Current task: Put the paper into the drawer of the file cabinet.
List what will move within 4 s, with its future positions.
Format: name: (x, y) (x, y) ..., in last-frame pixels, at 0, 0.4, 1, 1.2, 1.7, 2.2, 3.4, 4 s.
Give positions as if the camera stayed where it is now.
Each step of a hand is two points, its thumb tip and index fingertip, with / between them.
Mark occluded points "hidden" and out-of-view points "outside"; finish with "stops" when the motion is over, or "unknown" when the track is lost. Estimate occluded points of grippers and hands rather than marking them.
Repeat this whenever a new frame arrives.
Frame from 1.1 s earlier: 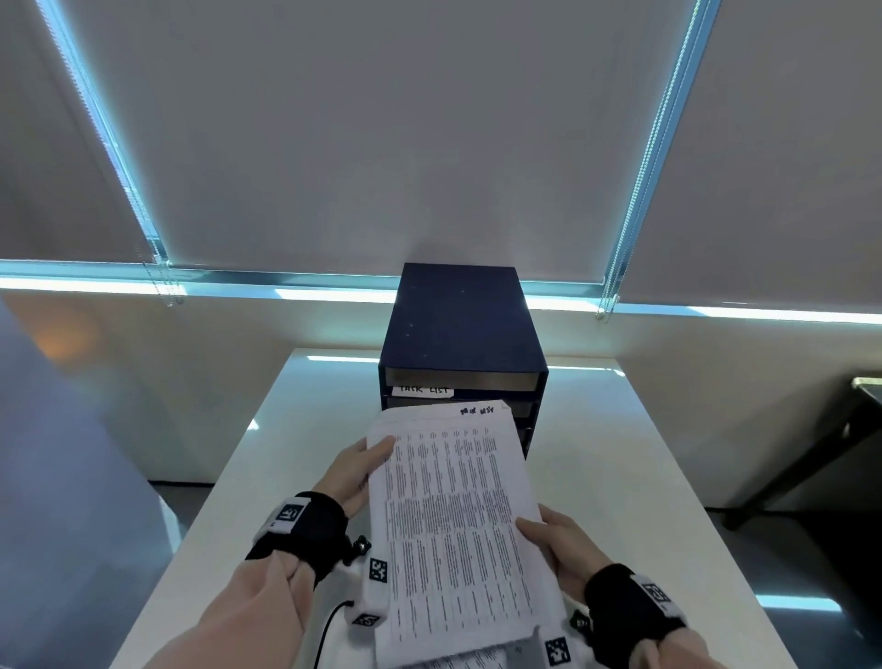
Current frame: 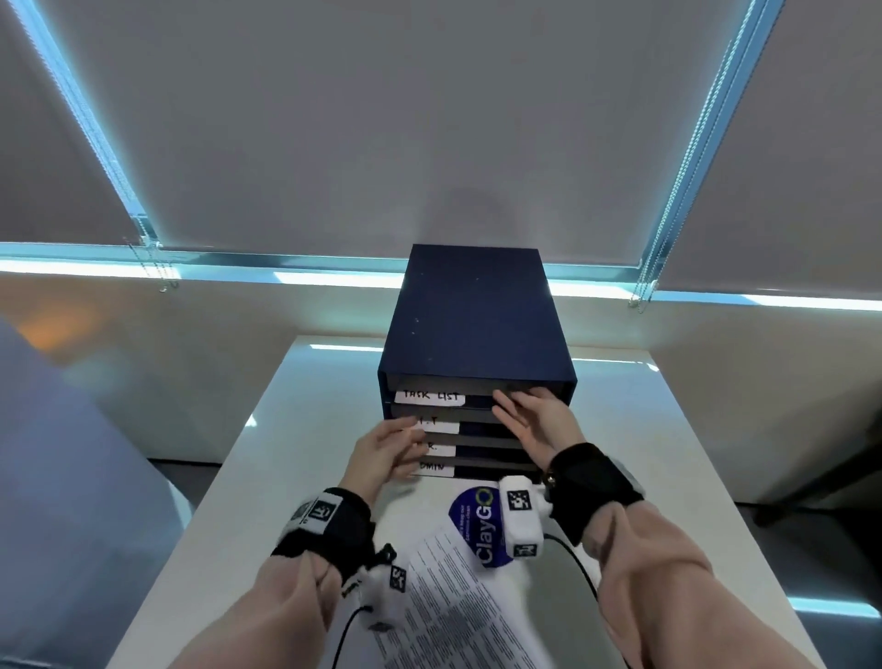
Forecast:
printed paper headed Admin: (455, 617) (447, 646) (460, 608) (459, 615) (451, 595) (478, 508) (471, 511) hidden
left hand: (412, 434)/(418, 425) (369, 616)/(355, 585) (374, 496)/(399, 504) (376, 498)/(401, 508) (376, 543)/(374, 546) (439, 517)/(443, 534) (430, 601)/(428, 591) (427, 471)/(423, 467)
right hand: (515, 402)/(513, 390) (533, 603)/(530, 598) (521, 616)/(514, 604) (523, 625)/(516, 613) (518, 626)/(519, 619) (540, 524)/(536, 514) (532, 587)/(535, 578) (507, 480)/(504, 468)

